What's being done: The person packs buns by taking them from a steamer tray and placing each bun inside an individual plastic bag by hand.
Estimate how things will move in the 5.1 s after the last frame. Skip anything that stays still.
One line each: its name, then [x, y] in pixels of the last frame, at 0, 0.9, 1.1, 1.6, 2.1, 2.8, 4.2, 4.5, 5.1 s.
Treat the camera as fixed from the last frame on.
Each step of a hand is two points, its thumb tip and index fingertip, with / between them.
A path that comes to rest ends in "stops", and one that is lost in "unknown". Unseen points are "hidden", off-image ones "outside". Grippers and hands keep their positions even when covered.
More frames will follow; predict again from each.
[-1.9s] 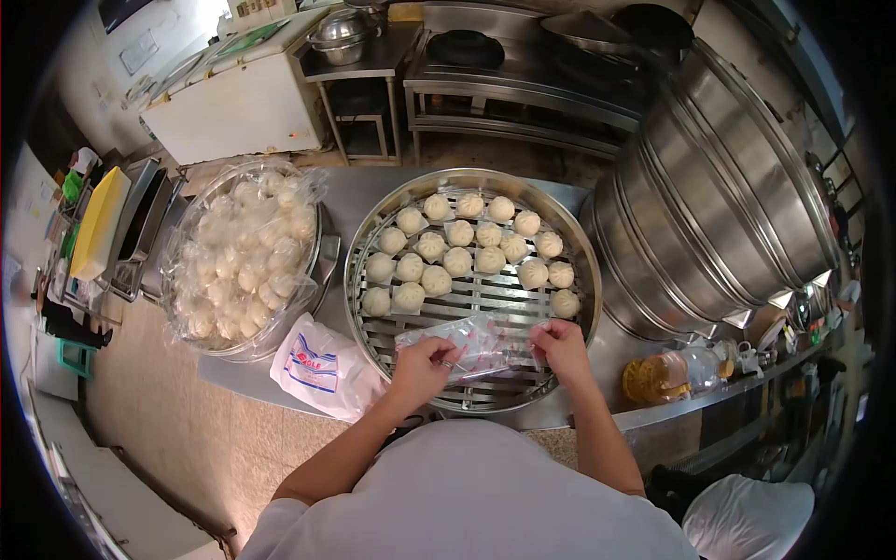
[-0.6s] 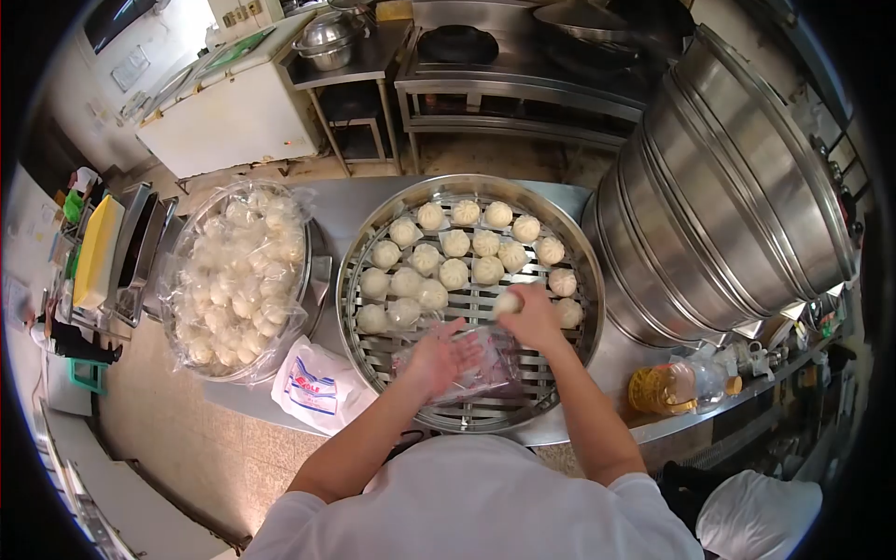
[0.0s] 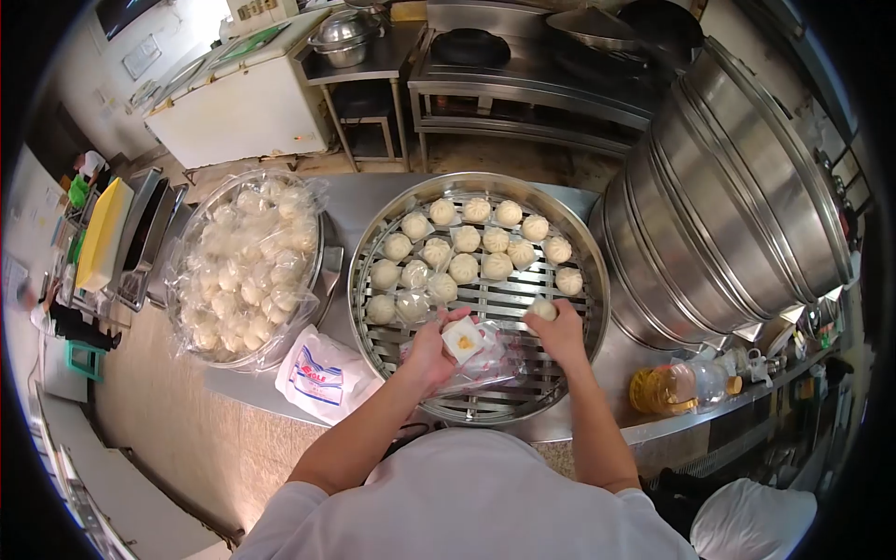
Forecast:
white steamed bun: [462, 340] [464, 381] [468, 390] [471, 372] [461, 370] [466, 361] [371, 388] [302, 380] [244, 260]
white steamed bun: [543, 311] [465, 375] [466, 384] [474, 364] [468, 367] [470, 361] [366, 387] [295, 378] [240, 259]
small clear plastic bag: [417, 311] [445, 339] [444, 344] [447, 350] [464, 360] [467, 360] [372, 393] [314, 383] [246, 259]
left hand: [438, 310]/[467, 310] [447, 334]/[436, 331] [433, 343]/[422, 344] [437, 358]/[442, 355] [450, 378]/[445, 373] [467, 385]/[462, 370] [376, 403]/[361, 383] [338, 394]/[301, 346] [239, 252]/[238, 246]
right hand: [528, 318]/[545, 308] [456, 371]/[451, 354] [453, 382]/[446, 363] [479, 348]/[462, 324] [480, 339]/[463, 333] [458, 356]/[467, 336] [371, 392]/[358, 362] [290, 404]/[282, 385] [258, 370]/[258, 348]

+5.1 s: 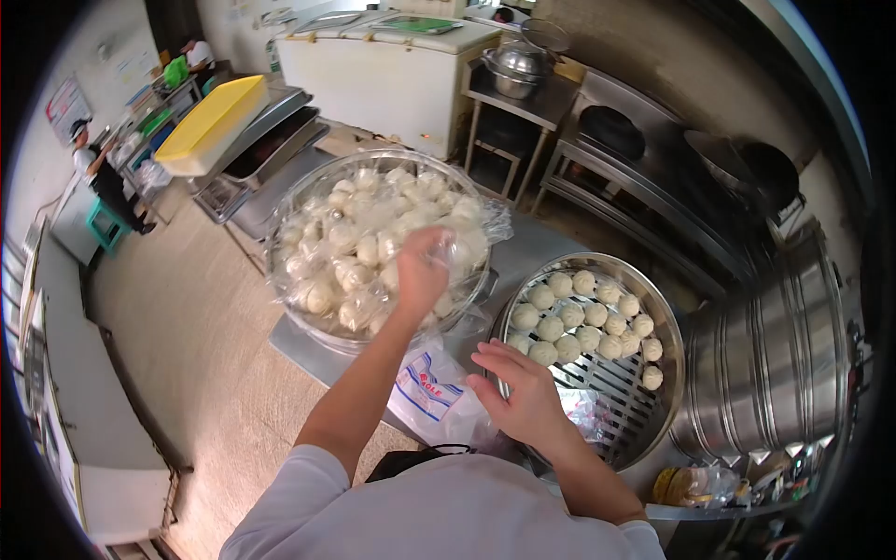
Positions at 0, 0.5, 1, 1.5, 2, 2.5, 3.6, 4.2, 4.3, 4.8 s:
white steamed bun: [445, 253] [450, 222] hidden hidden hidden hidden hidden hidden hidden hidden
white steamed bun: [454, 253] [457, 225] hidden hidden hidden hidden hidden hidden hidden hidden
white steamed bun: [567, 349] [567, 349] [567, 349] [567, 349] [567, 349] [567, 349] [531, 353] [570, 377] [582, 407] [586, 417]
white steamed bun: [588, 339] [588, 339] [588, 339] [588, 339] [588, 339] [588, 339] [585, 345] [581, 372] [589, 401] [596, 413]
small clear plastic bag: [449, 253] [456, 223] hidden hidden hidden hidden hidden hidden hidden hidden
small clear plastic bag: hidden hidden [579, 408] [586, 412] [628, 405] [586, 361] [537, 327] [570, 341] [582, 350] [589, 380]
left hand: [442, 243]/[448, 237] [458, 224]/[456, 214] [572, 421]/[572, 413] [570, 418]/[568, 411] [612, 428]/[611, 424] [554, 353]/[544, 357] [525, 332]/[549, 332] [573, 353]/[578, 340] [571, 358]/[569, 344] [584, 406]/[590, 404]
right hand: [473, 383]/[477, 360] [608, 393]/[608, 391] [591, 422]/[595, 423] [594, 427]/[596, 435] [624, 416]/[620, 427] [618, 369]/[613, 365] [586, 352]/[599, 335] [595, 371]/[591, 360] [610, 392]/[597, 384] [621, 397]/[605, 382]

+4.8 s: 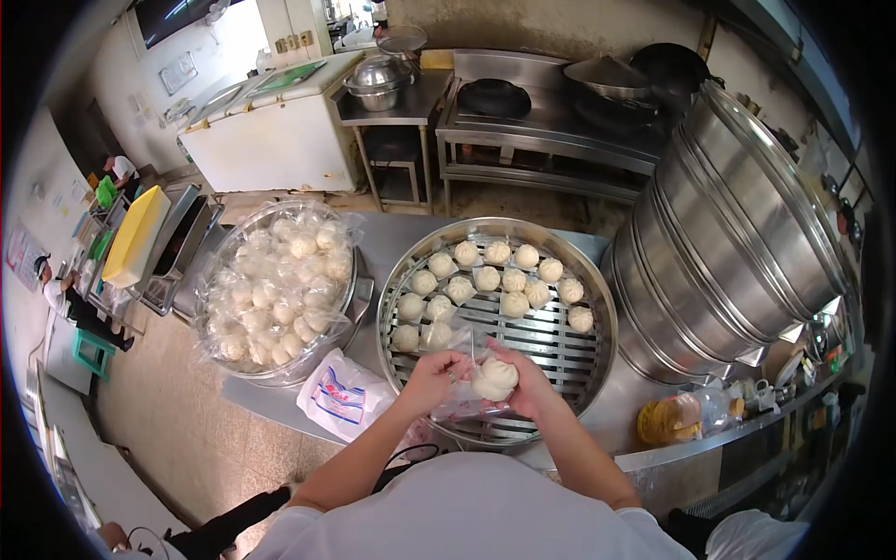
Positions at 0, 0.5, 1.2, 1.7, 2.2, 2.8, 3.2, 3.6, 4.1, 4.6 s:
white steamed bun: [490, 384] [482, 387] [486, 360] [445, 361] [394, 360] [295, 206] [311, 229] hidden hidden hidden
white steamed bun: [497, 377] [488, 384] [496, 356] [452, 357] [398, 356] [300, 203] [317, 228] hidden hidden hidden
small clear plastic bag: [459, 346] [468, 346] [489, 356] [466, 375] [392, 361] [299, 197] [313, 222] hidden hidden hidden
small clear plastic bag: hidden hidden hidden hidden hidden hidden hidden [489, 373] [522, 381] [516, 362]
left hand: [463, 373]/[469, 370] [479, 383]/[485, 378] [486, 405]/[489, 394] [469, 391]/[469, 387] [396, 381]/[375, 336] [295, 205]/[293, 197] [317, 222]/[316, 223] [462, 376]/[466, 367] [496, 403]/[494, 391] [512, 378]/[509, 378]
right hand: [500, 353]/[487, 343] [497, 359]/[483, 356] [487, 358]/[490, 353] [456, 401]/[455, 373] [381, 374]/[372, 345] [376, 317]/[386, 302] [520, 354]/[529, 353] [511, 385]/[533, 387] [549, 375]/[551, 387] [528, 366]/[522, 379]

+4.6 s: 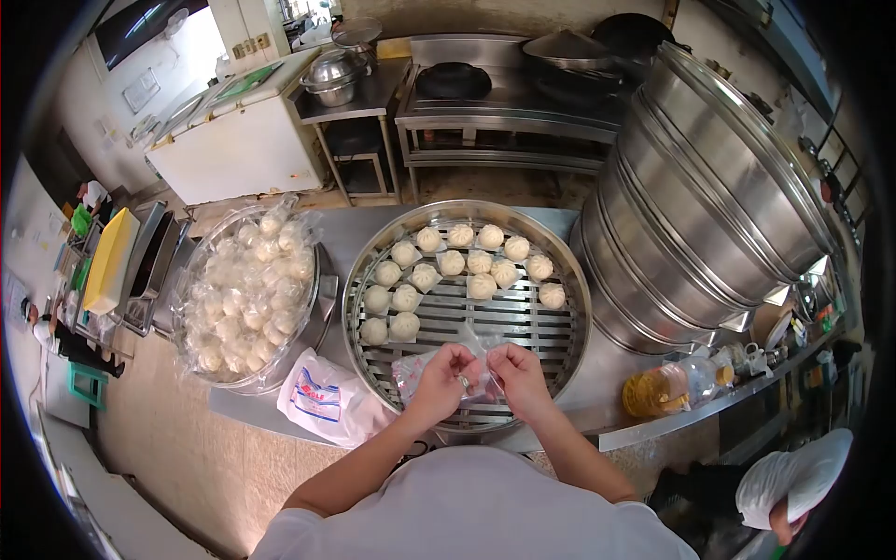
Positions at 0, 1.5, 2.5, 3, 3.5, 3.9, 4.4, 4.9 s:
white steamed bun: [482, 287] [440, 350] [444, 349] [456, 378] [451, 368] [452, 363] [455, 344] [458, 342]
white steamed bun: [504, 273] [502, 271] [447, 341] [455, 371] [454, 363] [455, 357] [462, 339] [462, 338]
small clear plastic bag: [479, 347] [428, 312] [434, 300] [439, 339] [416, 329] [432, 322] [448, 333] [452, 341]
left hand: [477, 364]/[474, 364] [419, 320]/[445, 323] [423, 330]/[444, 320] [432, 342]/[429, 342] [441, 353]/[445, 350] [443, 350]/[441, 348] [440, 368]/[439, 365] [457, 365]/[449, 352]
right hand: [492, 351]/[488, 364] [487, 276]/[495, 260] [430, 355]/[445, 320] [444, 363]/[437, 346] [450, 348]/[448, 330] [447, 346]/[446, 330] [475, 322]/[456, 326] [448, 353]/[461, 319]

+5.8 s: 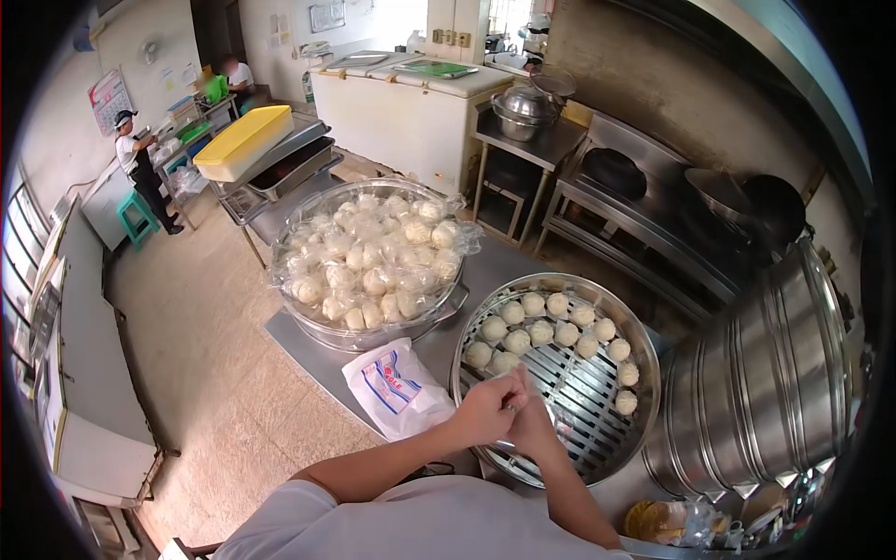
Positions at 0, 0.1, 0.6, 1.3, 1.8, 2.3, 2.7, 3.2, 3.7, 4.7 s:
white steamed bun: [494, 383] [483, 378] [436, 359] [408, 208] hidden hidden hidden hidden hidden hidden
white steamed bun: [501, 380] [489, 375] [443, 356] [414, 207] hidden hidden hidden hidden hidden hidden
white steamed bun: [626, 402] [626, 402] [626, 402] [626, 402] [626, 402] [626, 402] [626, 402] [626, 402] [626, 402] [592, 392]
small clear plastic bag: [514, 392] [495, 381] [439, 358] [412, 205] hidden hidden hidden hidden hidden hidden
small clear plastic bag: hidden hidden hidden hidden hidden [559, 425] [558, 426] [596, 423] [583, 413] [537, 364]
left hand: [520, 408]/[520, 405] [510, 403]/[512, 401] [452, 373]/[451, 338] [417, 209]/[413, 205] [495, 348]/[506, 339] [540, 418]/[541, 413] [534, 426]/[533, 424] [579, 429]/[576, 431] [579, 415]/[574, 417] [550, 374]/[566, 388]
right hand: [503, 405]/[508, 376] [497, 396]/[502, 375] [447, 348]/[448, 345] [514, 358]/[517, 354] [561, 434]/[567, 441] [571, 443]/[575, 449] [574, 443]/[573, 446] [610, 427]/[592, 439] [580, 423]/[576, 429] [590, 398]/[602, 391]

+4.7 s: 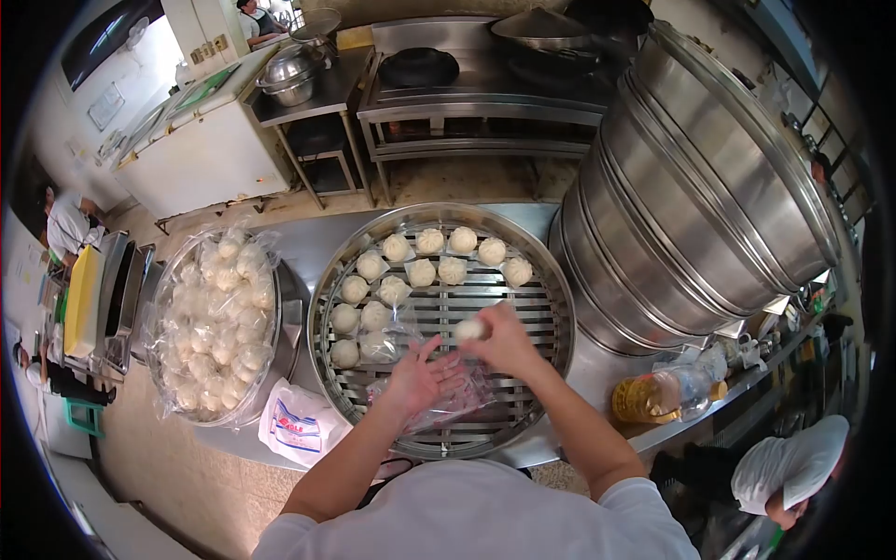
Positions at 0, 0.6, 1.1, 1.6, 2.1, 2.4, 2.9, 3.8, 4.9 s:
white steamed bun: [469, 332] [413, 357] [417, 375] [442, 419] [439, 391] [443, 386] [446, 388] [440, 384] hidden
white steamed bun: [517, 272] [504, 281] [423, 364] [447, 406] [446, 378] [451, 375] [457, 378] [448, 374] hidden
small clear plastic bag: [392, 337] [376, 330] [383, 343] [399, 379] [420, 372] [419, 358] [446, 380] [439, 372] [450, 391]
left hand: [412, 340]/[442, 341] [383, 342]/[407, 334] [400, 355]/[420, 340] [397, 379]/[394, 378] [404, 405]/[411, 396] [419, 405]/[423, 404] [429, 406]/[424, 400] [432, 424]/[440, 416] [446, 408]/[445, 406]
right hand: [467, 343]/[479, 326] [497, 294]/[511, 273] [414, 381]/[413, 353] [440, 411]/[424, 387] [447, 372]/[431, 352] [435, 381]/[443, 344] [464, 364]/[447, 363] [456, 361]/[448, 362] [443, 397]/[458, 366]

